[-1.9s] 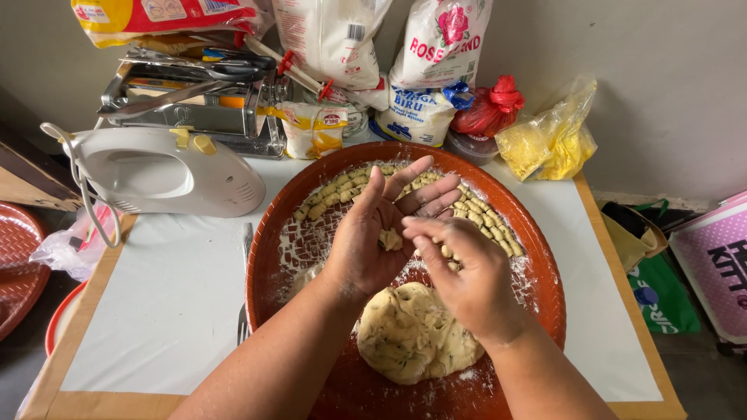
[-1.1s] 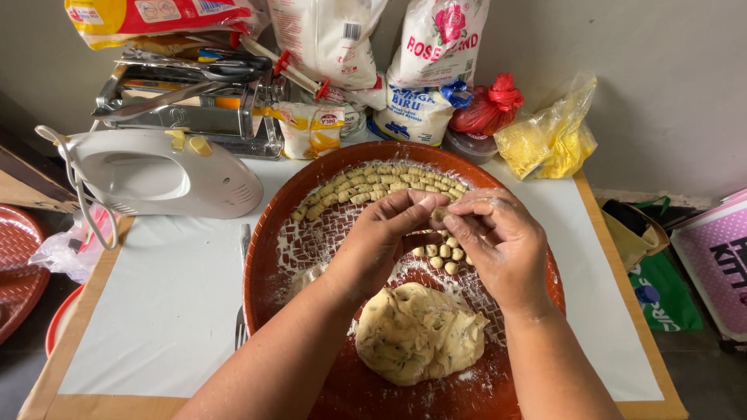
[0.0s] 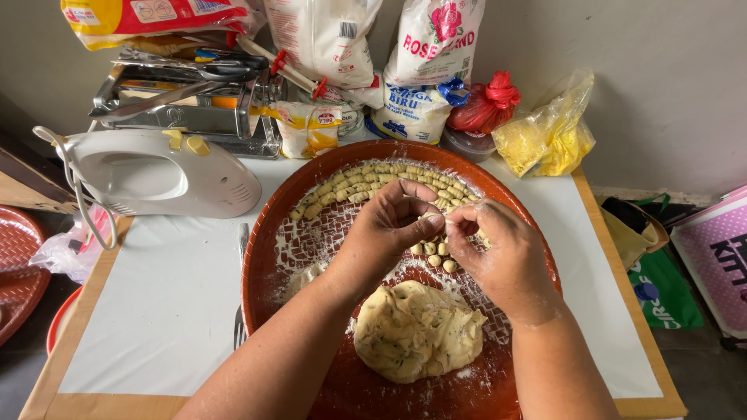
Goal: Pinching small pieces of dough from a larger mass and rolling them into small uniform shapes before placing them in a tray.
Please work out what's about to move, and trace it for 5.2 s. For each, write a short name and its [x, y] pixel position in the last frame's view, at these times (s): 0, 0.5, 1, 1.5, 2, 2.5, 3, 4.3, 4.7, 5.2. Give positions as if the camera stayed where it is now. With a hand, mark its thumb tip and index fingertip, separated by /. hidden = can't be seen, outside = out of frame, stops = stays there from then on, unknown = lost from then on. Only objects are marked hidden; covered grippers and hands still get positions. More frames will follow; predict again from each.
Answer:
small dough piece: [442, 215] [432, 215] [433, 206] [426, 207] [426, 202] [425, 204] [426, 201] hidden hidden hidden
left hand: [443, 225]/[437, 200] [429, 216]/[429, 193] [420, 206]/[435, 194] [420, 208]/[428, 187] [411, 183]/[428, 198] [417, 183]/[428, 212] [421, 183]/[431, 212] [304, 160]/[380, 127] [297, 154]/[368, 124] [329, 163]/[407, 144]
right hand: [446, 224]/[450, 215] [483, 231]/[485, 224] [460, 335]/[438, 317] [465, 262]/[454, 246] [425, 198]/[428, 190] [426, 206]/[428, 188] [425, 209]/[428, 189] [370, 292]/[343, 243] [364, 294]/[348, 224] [358, 302]/[342, 228]

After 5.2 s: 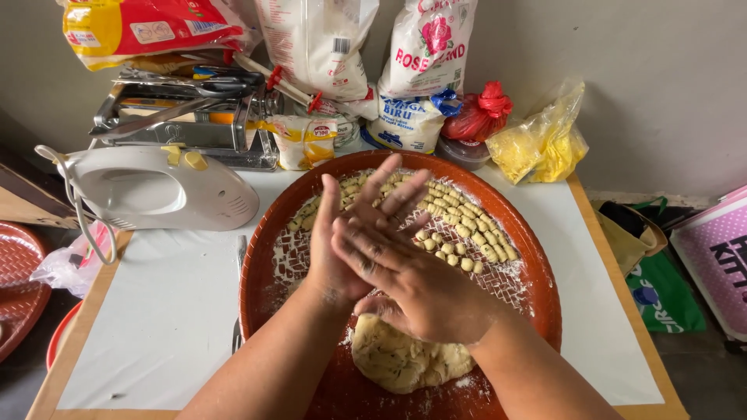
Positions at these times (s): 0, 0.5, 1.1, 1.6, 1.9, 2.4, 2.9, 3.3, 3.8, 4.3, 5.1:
small dough piece: hidden hidden hidden hidden hidden hidden hidden hidden hidden [442, 215] [437, 236]
left hand: [322, 177]/[398, 156] [337, 176]/[414, 170] [309, 173]/[383, 151] [316, 177]/[386, 157] [301, 174]/[371, 148] [319, 176]/[394, 159] [323, 174]/[402, 165] [318, 174]/[393, 155] [322, 178]/[389, 160] [319, 172]/[380, 154] [323, 171]/[382, 155]
right hand: [353, 313]/[335, 240] [370, 285]/[360, 216] [368, 291]/[352, 236] [356, 312]/[332, 249] [370, 305]/[346, 242] [353, 312]/[334, 250] [365, 286]/[357, 216] [366, 285]/[356, 221] [378, 263]/[350, 237] [434, 222]/[431, 210] [437, 232]/[440, 234]

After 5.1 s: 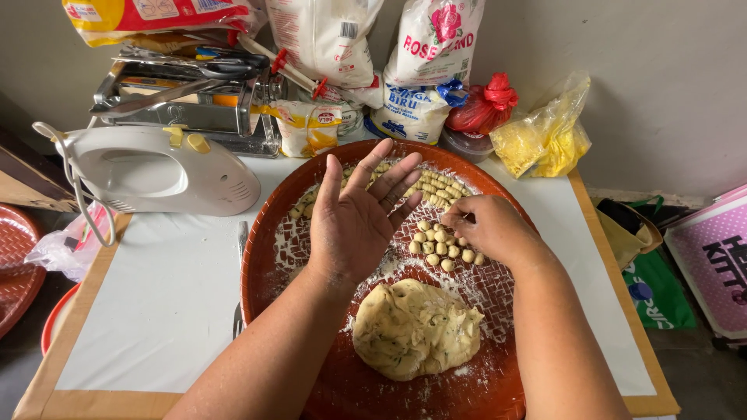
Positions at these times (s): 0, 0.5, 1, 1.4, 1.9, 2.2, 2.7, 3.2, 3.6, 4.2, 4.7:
small dough piece: hidden hidden [475, 313] [482, 308] [502, 286] [474, 309] [515, 284] [447, 250] [394, 224] [395, 232] [390, 230]
left hand: [332, 156]/[391, 142] [335, 157]/[393, 142] [335, 158]/[393, 145] [334, 157]/[392, 144] [335, 157]/[394, 144] [337, 158]/[395, 145] [344, 159]/[399, 147] [364, 172]/[430, 166] [375, 173]/[423, 163] [403, 180]/[436, 171] [376, 171]/[424, 167]
right hand: [442, 222]/[444, 224] [457, 331]/[448, 305] [465, 322]/[461, 315] [481, 310]/[475, 301] [507, 304]/[492, 275] [462, 322]/[460, 312] [523, 290]/[510, 274] [388, 239]/[382, 233] [402, 239]/[394, 227] [409, 236]/[395, 224] [423, 233]/[423, 194]

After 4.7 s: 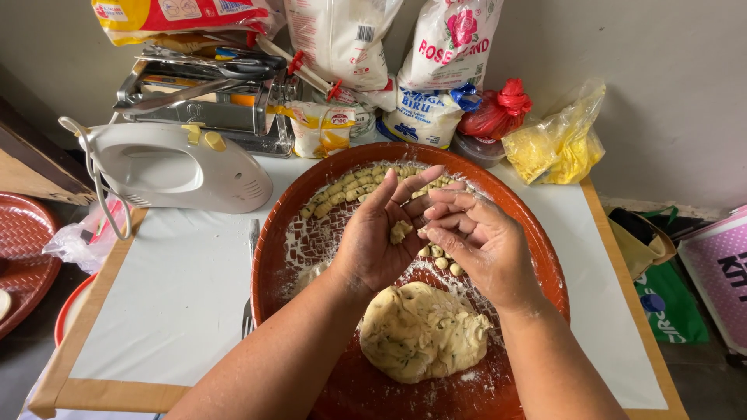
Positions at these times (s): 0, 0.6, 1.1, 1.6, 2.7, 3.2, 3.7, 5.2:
left hand: [388, 173]/[436, 171] [398, 183]/[455, 183] [388, 176]/[442, 172] [343, 165]/[419, 149] [343, 157]/[421, 143] [326, 157]/[393, 134] [357, 163]/[424, 155] [328, 159]/[396, 138]
right hand: [433, 236]/[435, 197] [421, 236]/[418, 200] [436, 228]/[433, 198] [384, 282]/[367, 224] [396, 260]/[391, 210] [386, 283]/[379, 225] [370, 314]/[357, 249] [383, 290]/[372, 236]

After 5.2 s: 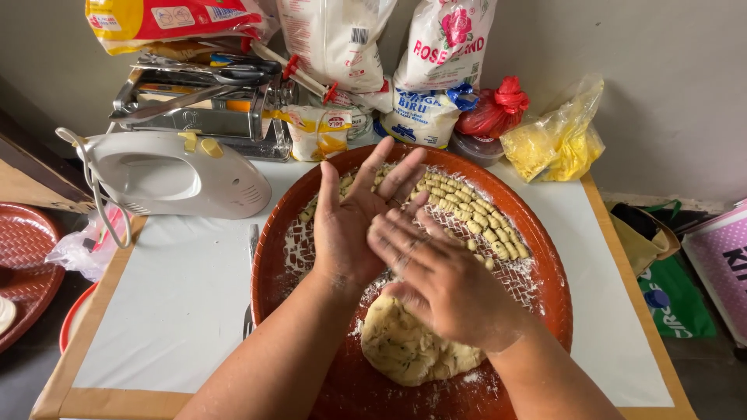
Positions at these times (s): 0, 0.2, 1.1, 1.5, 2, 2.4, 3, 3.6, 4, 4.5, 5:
small dough piece: hidden hidden [384, 226] [384, 225] [379, 236] [410, 229] [452, 218] [449, 236] hidden hidden hidden
left hand: [323, 164]/[391, 141] [352, 170]/[430, 160] [326, 163]/[394, 142] [327, 160]/[397, 141] [339, 163]/[407, 147] [349, 169]/[418, 154] [334, 165]/[399, 146] [337, 163]/[401, 147] [335, 164]/[400, 146] [318, 158]/[382, 136] [317, 157]/[382, 134]
right hand: [381, 293]/[368, 240] [379, 285]/[374, 216] [390, 285]/[389, 216] [392, 282]/[388, 217] [407, 276]/[391, 220] [392, 266]/[374, 230] [447, 222]/[443, 211] [439, 223]/[443, 223] [456, 246]/[444, 230] [431, 291]/[412, 274] [399, 323]/[358, 292]

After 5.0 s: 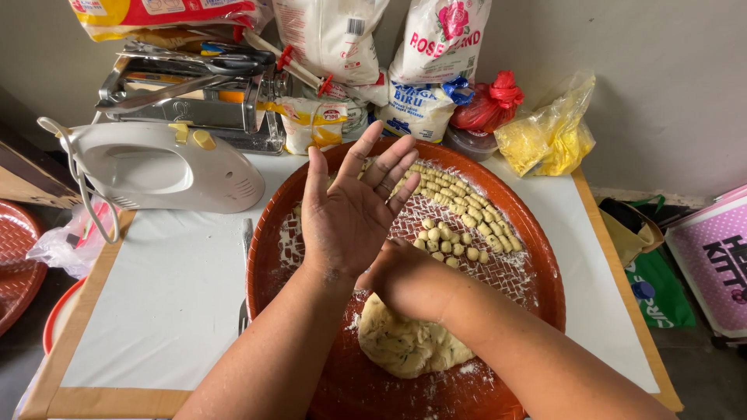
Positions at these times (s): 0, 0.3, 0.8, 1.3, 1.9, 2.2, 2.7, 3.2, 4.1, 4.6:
small dough piece: hidden hidden hidden hidden [466, 303] [494, 282] [455, 302] [446, 262] [445, 207] [453, 215]
left hand: [314, 147]/[380, 125] [315, 147]/[384, 125] [322, 151]/[388, 133] [326, 150]/[391, 134] [327, 151]/[394, 135] [331, 153]/[395, 136] [334, 154]/[398, 138] [383, 165]/[429, 165] [444, 206]/[440, 196] [447, 220]/[442, 205]
right hand: [396, 315]/[354, 285] [407, 283]/[399, 271] [454, 327]/[440, 312] [444, 327]/[434, 311] [463, 310]/[458, 299] [492, 298]/[486, 277] [445, 316]/[433, 307] [459, 268]/[454, 231] [469, 198]/[456, 191] [457, 224]/[458, 213]

